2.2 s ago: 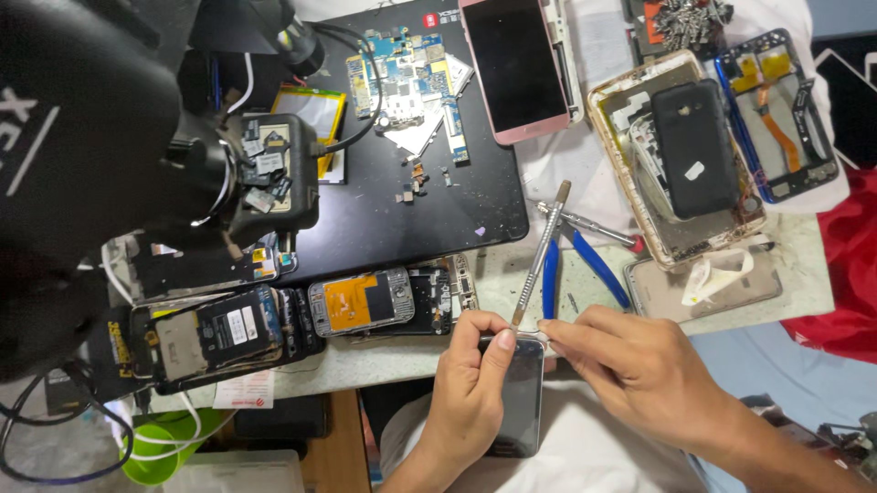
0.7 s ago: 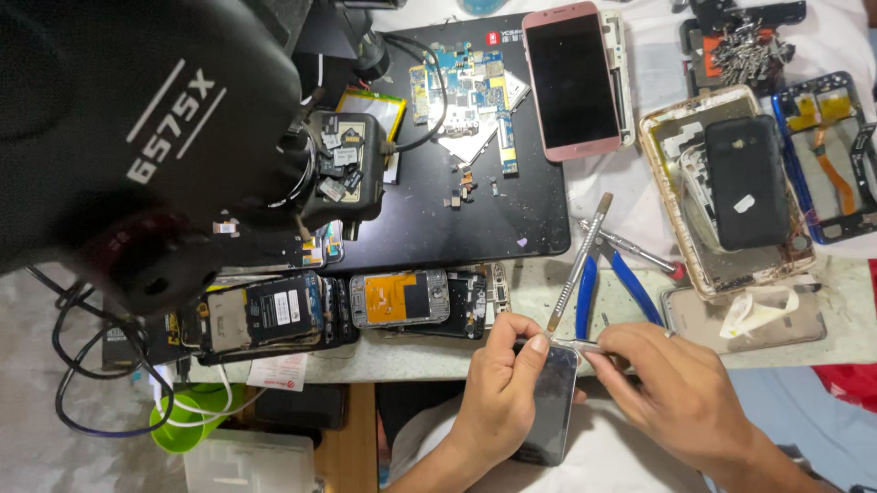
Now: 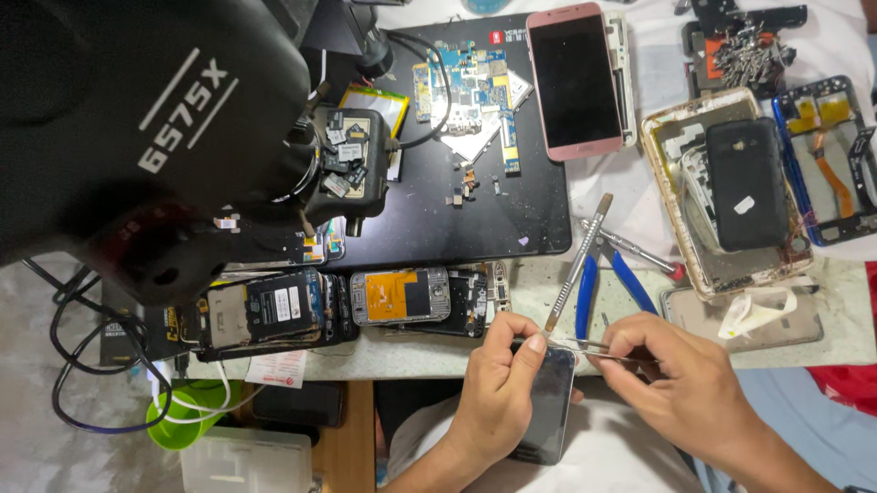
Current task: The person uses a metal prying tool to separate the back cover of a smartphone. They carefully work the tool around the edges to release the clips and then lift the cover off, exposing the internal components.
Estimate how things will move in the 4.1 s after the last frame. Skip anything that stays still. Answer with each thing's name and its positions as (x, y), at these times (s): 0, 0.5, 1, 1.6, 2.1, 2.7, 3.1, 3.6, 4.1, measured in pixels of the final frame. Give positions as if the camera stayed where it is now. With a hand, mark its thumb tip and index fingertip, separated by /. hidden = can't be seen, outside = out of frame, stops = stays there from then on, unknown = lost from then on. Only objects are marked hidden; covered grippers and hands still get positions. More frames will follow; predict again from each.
metal prying tool with ribbed handle: (578, 264) (586, 265) (593, 267) (596, 269) (594, 269) (599, 268) (595, 267) (584, 265) (580, 263)
curved metal tweezers: (625, 357) (627, 360) (626, 354) (628, 356) (627, 350) (615, 337) (613, 344) (591, 335) (579, 339)
right hand: (604, 365)/(621, 356) (607, 373)/(626, 360) (609, 369)/(625, 354) (610, 371)/(627, 355) (601, 360)/(623, 350) (592, 354)/(607, 341) (596, 359)/(604, 334) (596, 348)/(604, 325) (590, 343)/(596, 329)

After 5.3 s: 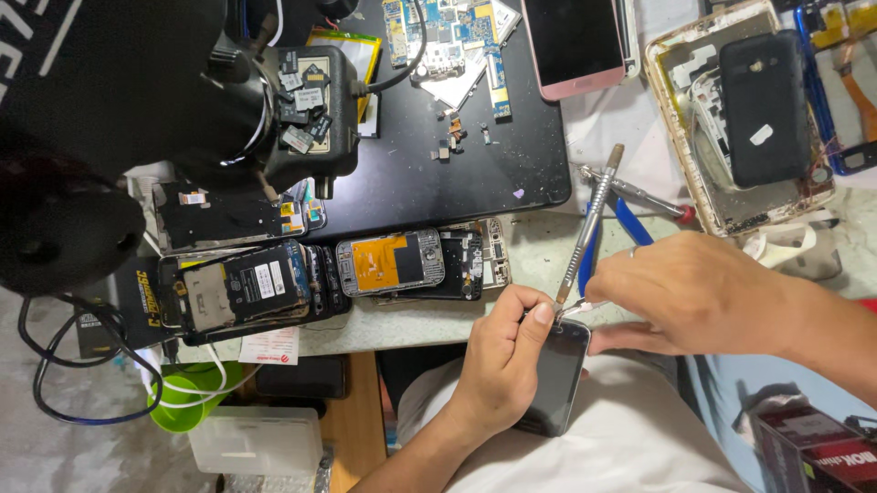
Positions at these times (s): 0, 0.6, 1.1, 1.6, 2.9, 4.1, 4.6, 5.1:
dark gray smartphone: (555, 378) (557, 379) (556, 378) (554, 377) (553, 377) (550, 379) (548, 371) (542, 281)
metal prying tool with ribbed handle: (589, 226) (591, 226) (588, 226) (582, 225) (578, 226) (563, 229) (550, 216) (566, 87)
curved metal tweezers: (581, 305) (578, 309) (582, 309) (586, 308) (594, 311) (603, 320) (599, 312) (603, 207)
left hand: (546, 309)/(553, 317) (549, 308)/(556, 316) (548, 309)/(555, 317) (544, 309)/(554, 316) (541, 309)/(552, 318) (533, 310)/(542, 322) (525, 305)/(535, 315) (527, 196)/(529, 209)
right hand: (601, 349)/(600, 293) (597, 348)/(593, 295) (595, 344)/(601, 300) (594, 347)/(604, 300) (593, 341)/(616, 301) (588, 348)/(625, 321) (585, 348)/(614, 306) (583, 257)/(649, 219)

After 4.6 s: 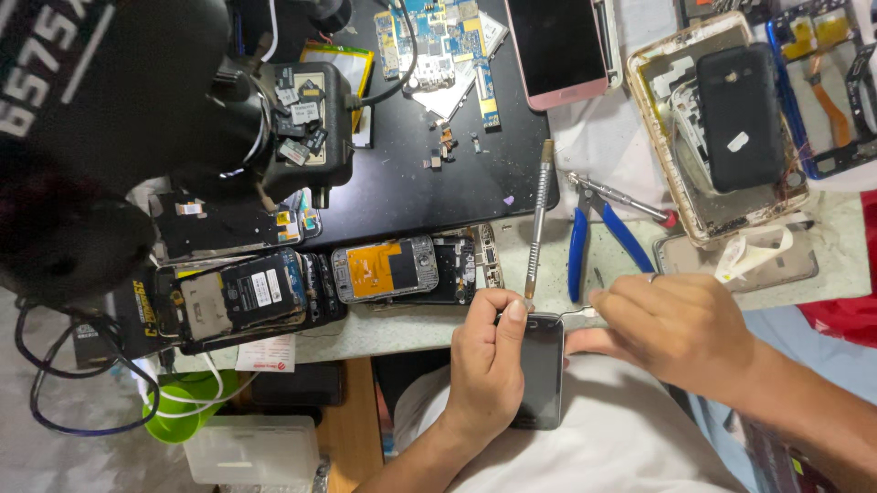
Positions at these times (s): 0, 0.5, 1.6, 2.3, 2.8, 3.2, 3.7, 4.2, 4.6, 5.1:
dark gray smartphone: (539, 371) (531, 284) (516, 251) (518, 271) (520, 288) (527, 292) (531, 296) (531, 287) (537, 273) (541, 269)
metal prying tool with ribbed handle: (539, 220) (552, 96) (522, 51) (557, 60) (542, 91) (530, 99) (546, 118) (550, 108) (565, 81) outside
curved metal tweezers: (586, 312) (589, 211) (599, 179) (621, 202) (582, 234) (597, 238) (593, 239) (575, 227) (560, 207) (619, 212)
left hand: (516, 307)/(525, 317) (515, 201)/(518, 213) (498, 157)/(510, 172) (505, 179)/(516, 189) (499, 208)/(508, 218) (499, 216)/(508, 225) (509, 227)/(514, 233) (513, 213)/(513, 217) (509, 193)/(515, 205) (509, 182)/(516, 192)
right hand: (574, 348)/(601, 306) (570, 259)/(632, 222) (565, 224)/(618, 182) (580, 221)/(590, 187) (577, 247)/(593, 221) (574, 242)/(585, 224) (579, 244)/(578, 227) (542, 162)/(539, 169) (541, 124)/(545, 145) (610, 25)/(611, 62)

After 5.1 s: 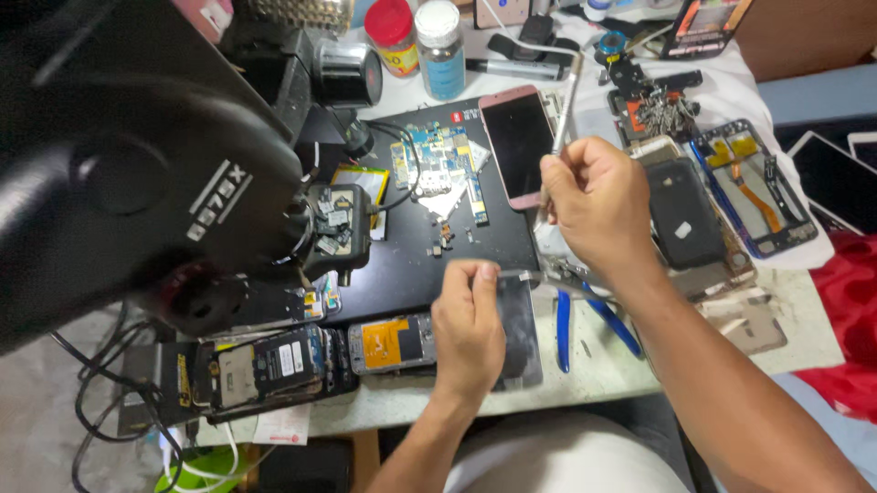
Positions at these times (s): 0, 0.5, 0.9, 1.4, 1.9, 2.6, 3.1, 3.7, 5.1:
dark gray smartphone: (517, 333) (504, 305) (506, 301) (507, 317) (520, 367) (515, 423) (517, 423) (510, 417) (508, 422)
metal prying tool with ribbed handle: (560, 134) (670, 341) (627, 278) (591, 245) stops
curved metal tweezers: (573, 283) (578, 270) (578, 266) (564, 272) (544, 322) (574, 406) (574, 409) (595, 355) (593, 379)
left hand: (485, 263)/(492, 271) (475, 244)/(486, 254) (477, 243)/(484, 254) (484, 262)/(491, 269) (500, 323)/(498, 312) (560, 439)/(504, 390) (535, 412)/(510, 392) (528, 414)/(504, 389) (526, 414)/(500, 393)
right hand: (546, 154)/(551, 176) (651, 332)/(649, 324) (653, 317)/(662, 310) (563, 287)/(579, 256) (547, 331)/(552, 314) (561, 410)/(564, 387) (559, 413)/(559, 389) (591, 371)/(584, 342) (569, 382)/(578, 362)

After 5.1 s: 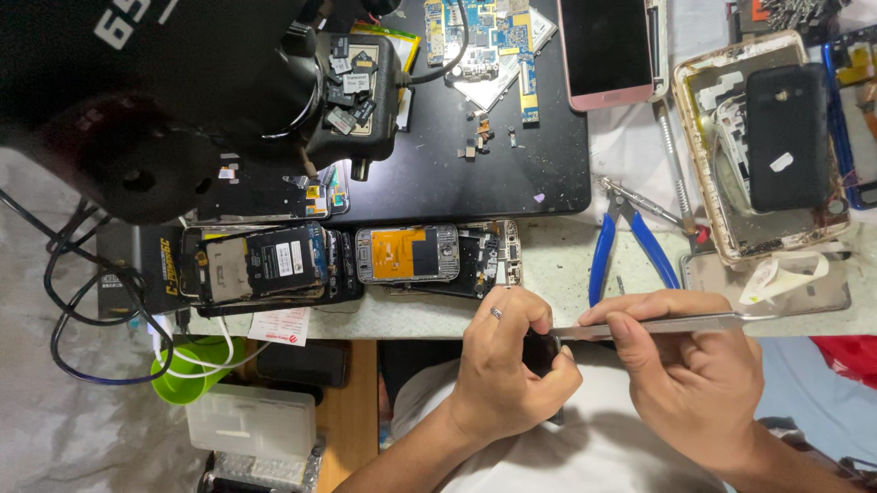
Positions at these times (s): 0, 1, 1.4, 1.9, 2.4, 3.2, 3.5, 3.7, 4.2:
curved metal tweezers: (655, 325) (637, 290) (632, 277) (640, 337) (635, 291) (631, 279) (626, 279) (627, 282) (641, 320)
left hand: (561, 351)/(539, 326) (557, 349)/(539, 323) (556, 352)/(538, 326) (555, 349)/(537, 323) (556, 355)/(533, 330) (571, 370)/(533, 322) (568, 375)/(535, 324) (559, 372)/(531, 327) (560, 368)/(533, 331)
right hand: (623, 324)/(639, 303) (613, 293)/(619, 282) (610, 276)/(612, 271) (607, 325)/(630, 306) (611, 294)/(617, 282) (614, 279)/(611, 275) (613, 277)/(606, 276) (610, 282)/(604, 278) (642, 350)/(629, 291)

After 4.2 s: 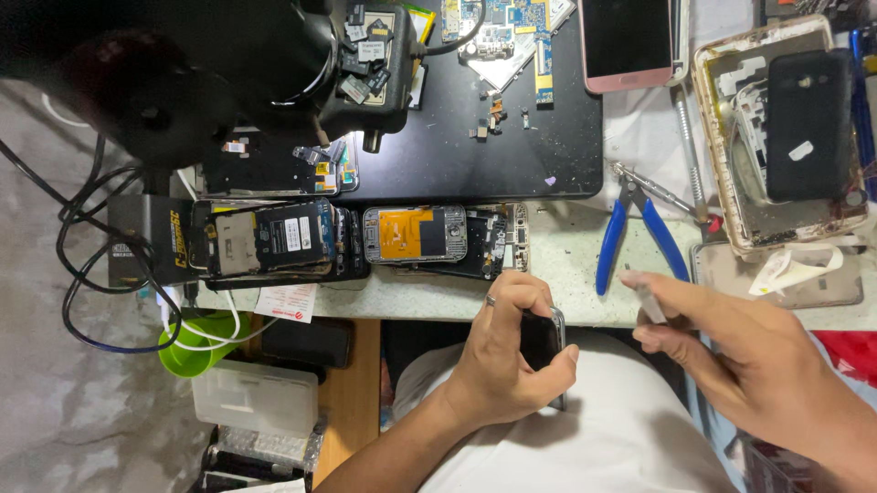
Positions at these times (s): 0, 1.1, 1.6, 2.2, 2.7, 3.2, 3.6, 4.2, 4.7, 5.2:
curved metal tweezers: (651, 305) (641, 332) (638, 332) (635, 324) (639, 309) (635, 319) (635, 326) (632, 329) (632, 313) (634, 303)
right hand: (651, 336)/(639, 276) (660, 362)/(676, 338) (649, 365)/(669, 340) (644, 349)/(672, 335) (638, 324)/(677, 313) (642, 344)/(671, 330) (652, 357)/(676, 342) (657, 362)/(674, 347) (648, 330)/(669, 316) (654, 308)/(681, 311)

